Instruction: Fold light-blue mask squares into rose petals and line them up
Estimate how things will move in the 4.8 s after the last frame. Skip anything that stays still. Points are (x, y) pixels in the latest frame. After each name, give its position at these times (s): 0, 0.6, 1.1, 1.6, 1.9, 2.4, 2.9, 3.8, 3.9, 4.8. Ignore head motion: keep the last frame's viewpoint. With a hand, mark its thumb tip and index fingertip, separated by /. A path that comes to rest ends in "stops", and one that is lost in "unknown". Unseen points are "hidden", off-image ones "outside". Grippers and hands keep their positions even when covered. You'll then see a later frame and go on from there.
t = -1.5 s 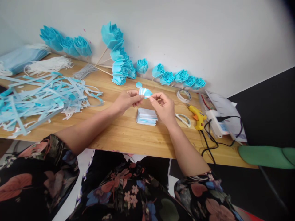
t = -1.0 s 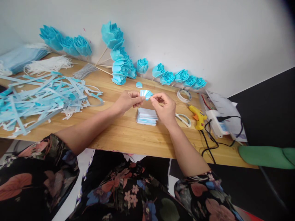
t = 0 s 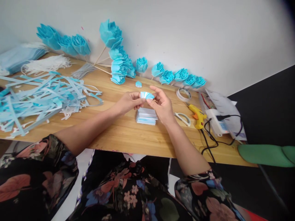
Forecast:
pleated light-blue petal: (147, 96) (146, 96) (147, 96) (150, 98) (148, 98) (148, 100) (149, 100) (149, 100) (149, 101) (147, 99)
right hand: (147, 100)/(149, 87) (154, 93)/(152, 86) (150, 98)/(149, 88) (146, 100)/(147, 89) (152, 95)/(150, 88) (148, 99)/(148, 89) (149, 97)/(148, 89) (147, 101)/(147, 88) (146, 101)/(146, 89) (151, 98)/(149, 88)

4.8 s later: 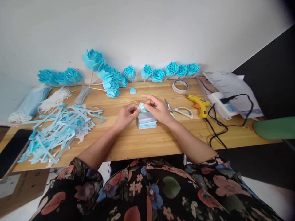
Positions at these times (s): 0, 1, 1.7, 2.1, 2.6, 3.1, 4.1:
pleated light-blue petal: (142, 107) (142, 107) (142, 108) (144, 108) (141, 106) (141, 107) (141, 100)
left hand: (142, 110)/(138, 113) (142, 109)/(138, 112) (143, 111)/(139, 113) (142, 111)/(139, 114) (140, 108)/(137, 111) (141, 110)/(138, 112) (136, 106)/(137, 105)
right hand: (144, 106)/(140, 96) (142, 108)/(139, 97) (142, 108)/(139, 96) (142, 110)/(138, 98) (142, 107)/(139, 96) (144, 104)/(140, 97) (146, 99)/(144, 99)

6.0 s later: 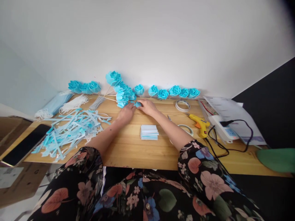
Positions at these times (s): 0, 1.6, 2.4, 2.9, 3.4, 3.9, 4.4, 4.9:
light-blue mask square: hidden hidden hidden (150, 130) (149, 131) (149, 130) (156, 119) (147, 122)
left hand: (133, 109)/(136, 108) (153, 115)/(158, 111) unknown
right hand: (137, 107)/(136, 103) (183, 145)/(178, 143) (185, 145)/(181, 144) (166, 135)/(162, 133) (155, 133)/(153, 130) (154, 132)/(152, 131) (160, 120)/(160, 121) (153, 123)/(151, 123)

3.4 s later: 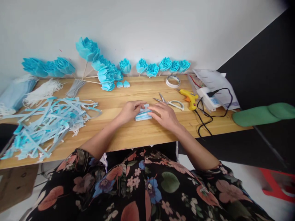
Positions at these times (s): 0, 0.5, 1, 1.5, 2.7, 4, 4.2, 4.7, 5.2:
light-blue mask square: (143, 110) (143, 110) (149, 96) (140, 102) (135, 90) (137, 93) (136, 93) (137, 95) (140, 92)
left hand: (140, 107)/(146, 103) (139, 106)/(146, 102) (134, 92)/(136, 91) (139, 97)/(136, 88) (135, 93)/(134, 95) (140, 98)/(136, 91) (139, 98)/(136, 90) (137, 100)/(137, 91) (140, 97)/(139, 91)
right hand: (149, 112)/(147, 109) (148, 111)/(146, 111) (153, 98)/(153, 99) (147, 102)/(144, 102) (144, 85)/(141, 79) (144, 95)/(145, 96) (143, 95)/(145, 96) (141, 98)/(140, 84) (141, 99)/(139, 87)

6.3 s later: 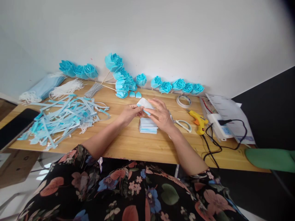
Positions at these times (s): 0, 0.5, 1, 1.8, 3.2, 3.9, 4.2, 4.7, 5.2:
light-blue mask square: (145, 105) (145, 106) (145, 106) (145, 106) (144, 108) (144, 107) (142, 109) (143, 115) (145, 126)
thin white tape roll: (184, 101) (184, 101) (184, 101) (184, 101) (184, 101) (184, 101) (184, 100) (171, 101) (158, 115)
left hand: (145, 107)/(144, 112) (147, 108)/(146, 112) (147, 108)/(147, 107) (145, 107)/(147, 107) (148, 109)/(146, 109) (145, 107)/(144, 106) (143, 108)/(142, 100) (143, 107)/(147, 99) (150, 114)/(151, 118)
right hand: (150, 113)/(143, 110) (148, 114)/(143, 114) (148, 113)/(145, 111) (151, 114)/(143, 110) (147, 115)/(147, 116) (158, 106)/(156, 104) (180, 102)/(178, 100) (172, 105)/(170, 106) (167, 112)/(164, 105)

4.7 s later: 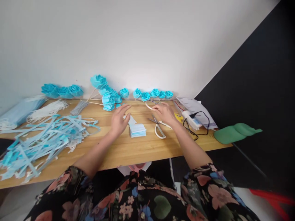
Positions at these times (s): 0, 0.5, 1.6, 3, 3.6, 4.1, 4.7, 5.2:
light-blue mask square: (131, 120) (134, 128) stops
thin white tape roll: (152, 106) (143, 116) (140, 117) (128, 109) (137, 113) (139, 113) (135, 110) (131, 108)
white-handled scissors: (158, 124) (158, 124) (158, 125) (141, 123) (141, 124) (142, 122) (141, 125) (142, 122)
left hand: (130, 114)/(132, 107) (136, 116)/(138, 120) (136, 115)/(136, 123) (123, 107)/(132, 114) (133, 116)/(139, 119) (134, 118)/(138, 121) (132, 112)/(134, 115) (124, 106)/(130, 114)
right hand: (154, 109)/(152, 110) (149, 113)/(146, 109) (157, 130)/(158, 122) (149, 120)/(136, 127) (147, 123)/(134, 127) (148, 121)/(136, 125) (149, 127)/(134, 130) (146, 122)/(135, 125)

